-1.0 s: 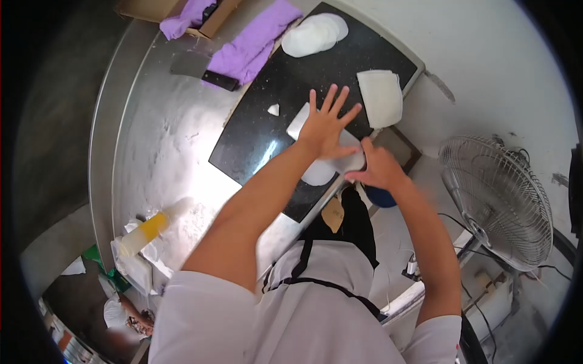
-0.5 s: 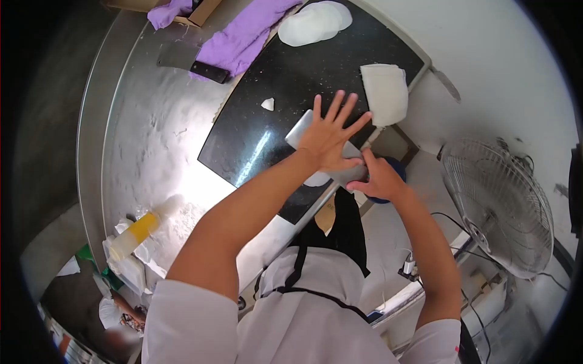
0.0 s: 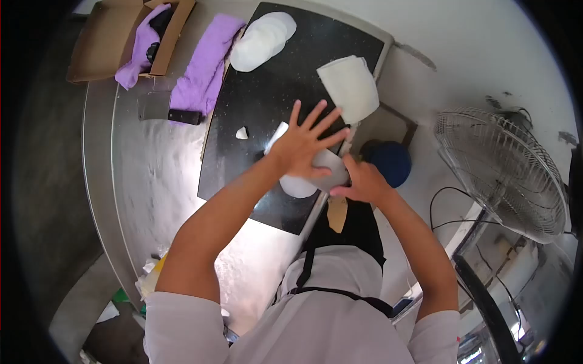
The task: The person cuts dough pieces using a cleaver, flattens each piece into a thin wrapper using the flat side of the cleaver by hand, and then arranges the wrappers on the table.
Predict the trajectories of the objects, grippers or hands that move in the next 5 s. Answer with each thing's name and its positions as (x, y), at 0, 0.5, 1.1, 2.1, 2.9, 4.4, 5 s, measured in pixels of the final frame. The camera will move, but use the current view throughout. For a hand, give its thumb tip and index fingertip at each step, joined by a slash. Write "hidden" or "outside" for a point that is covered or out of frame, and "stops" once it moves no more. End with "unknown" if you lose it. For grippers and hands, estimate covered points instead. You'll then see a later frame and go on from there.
green-handled cleaver: (319, 164) (323, 127) (317, 202) (331, 143) (255, 150) (242, 157) (242, 157)
single round dough wrapper: (297, 183) (297, 183) (293, 196) (241, 54) hidden hidden hidden
small dough piece: (241, 134) (241, 134) (241, 134) (241, 134) (228, 222) (251, 201) (251, 201)
left hand: (326, 179)/(346, 137) (331, 130)/(338, 84) (291, 183)/(295, 180) (215, 99)/(211, 80) (227, 218)/(224, 220) unknown
right hand: (331, 197)/(343, 164) (338, 151)/(346, 126) (324, 228)/(333, 206) (362, 161)/(364, 147) (290, 151)/(278, 135) unknown

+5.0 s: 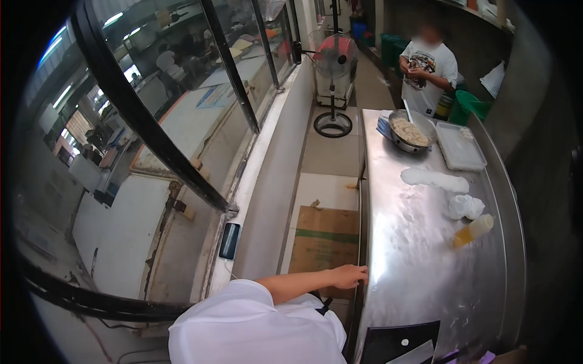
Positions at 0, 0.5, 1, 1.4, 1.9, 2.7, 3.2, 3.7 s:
small stack of dough wrappers: hidden (430, 313) (337, 252) (378, 209) (395, 178) stops
long row of overlapping wrappers: (435, 179) (435, 179) (435, 179) (435, 179) (435, 179) (431, 179) (432, 160) (443, 150)

